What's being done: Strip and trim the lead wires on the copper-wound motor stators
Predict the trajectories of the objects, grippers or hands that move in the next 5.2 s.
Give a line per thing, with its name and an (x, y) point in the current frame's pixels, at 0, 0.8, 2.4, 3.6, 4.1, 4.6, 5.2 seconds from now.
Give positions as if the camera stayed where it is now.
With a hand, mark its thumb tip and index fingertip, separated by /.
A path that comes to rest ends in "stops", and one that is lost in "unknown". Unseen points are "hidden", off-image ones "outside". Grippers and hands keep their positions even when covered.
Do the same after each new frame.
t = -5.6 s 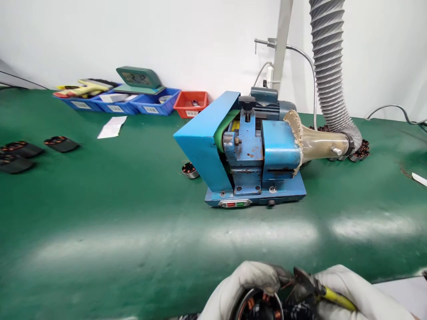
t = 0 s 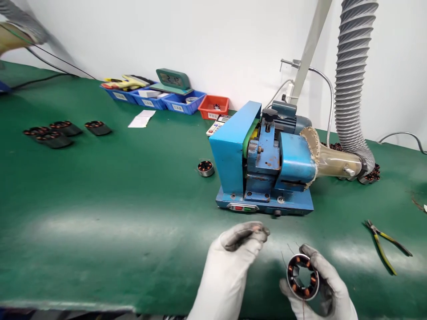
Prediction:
copper-wound motor stator: (302, 276) (294, 277) (353, 182) stops
copper-wound motor stator: (206, 168) (206, 168) (220, 261) (253, 264) (265, 267) (260, 266) (253, 266)
left hand: (278, 240)/(269, 230) (298, 248)/(289, 235) (212, 280)/(214, 235) (257, 275)/(255, 240) (281, 281)/(266, 232) (262, 268)/(268, 268) (257, 289)/(257, 255)
right hand: (290, 288)/(312, 261) (286, 286)/(300, 264) (258, 265)/(255, 249) (287, 238)/(284, 238) (276, 282)/(264, 252) (307, 235)/(304, 242) (280, 263)/(265, 258)

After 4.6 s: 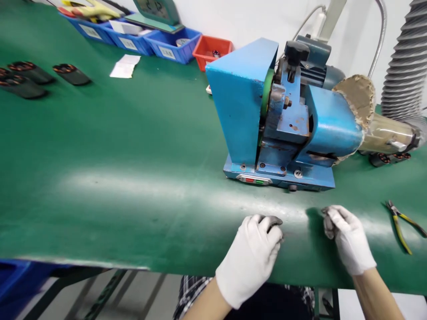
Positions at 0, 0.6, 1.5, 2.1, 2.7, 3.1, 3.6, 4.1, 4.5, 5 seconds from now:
copper-wound motor stator: (271, 240) (265, 239) (281, 273) (273, 257) (268, 243) (298, 248) hidden hidden hidden (267, 236)
yellow-handled cutting pliers: (402, 221) (402, 221) (402, 221) (402, 221) (402, 221) (399, 213) (343, 271) (327, 265) (338, 264) (418, 186)
left hand: (274, 240)/(279, 240) (268, 256)/(267, 227) (272, 273)/(300, 256) (270, 257)/(298, 252) (270, 259)/(277, 233) (305, 254)/(305, 227) (304, 241)/(303, 248) (302, 243)/(301, 247) (297, 237)/(298, 241) (263, 248)/(275, 224)
right hand: (324, 212)/(318, 218) (293, 238)/(276, 231) (306, 256)/(300, 273) (291, 247)/(290, 264) (358, 225)/(345, 220) (385, 208)/(401, 212) (328, 272)/(319, 271) (308, 268)/(312, 279) (323, 260)/(314, 267) outside/(417, 171)

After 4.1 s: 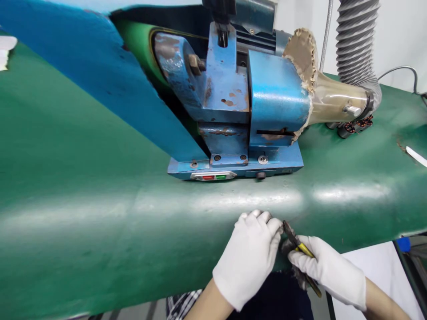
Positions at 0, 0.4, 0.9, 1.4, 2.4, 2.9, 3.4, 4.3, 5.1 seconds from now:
copper-wound motor stator: hidden hidden (241, 233) (262, 239) (269, 259) (269, 274) hidden hidden (250, 315)
yellow-handled cutting pliers: (300, 249) (309, 246) (379, 151) (370, 190) (384, 210) (384, 210) (384, 210) (351, 199) (316, 266)
left hand: (276, 233)/(278, 235) (269, 228)/(274, 230) (240, 247)/(250, 219) (276, 282)/(267, 214) (262, 245)/(283, 233) (277, 264)/(275, 228) unknown
right hand: (284, 256)/(290, 264) (295, 246)/(289, 254) (391, 134)/(377, 137) (365, 191)/(363, 178) (319, 209)/(305, 215) (346, 211)/(324, 191) (323, 217)/(309, 194) (343, 199)/(348, 192) (306, 289)/(280, 291)

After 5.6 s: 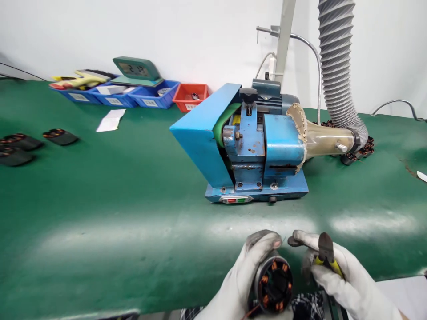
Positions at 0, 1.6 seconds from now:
copper-wound motor stator: (273, 284) (277, 295)
yellow-handled cutting pliers: (328, 259) (351, 209)
left hand: (284, 299)/(280, 241) (269, 257)/(274, 275)
right hand: (309, 265)/(292, 241) (343, 205)/(336, 210)

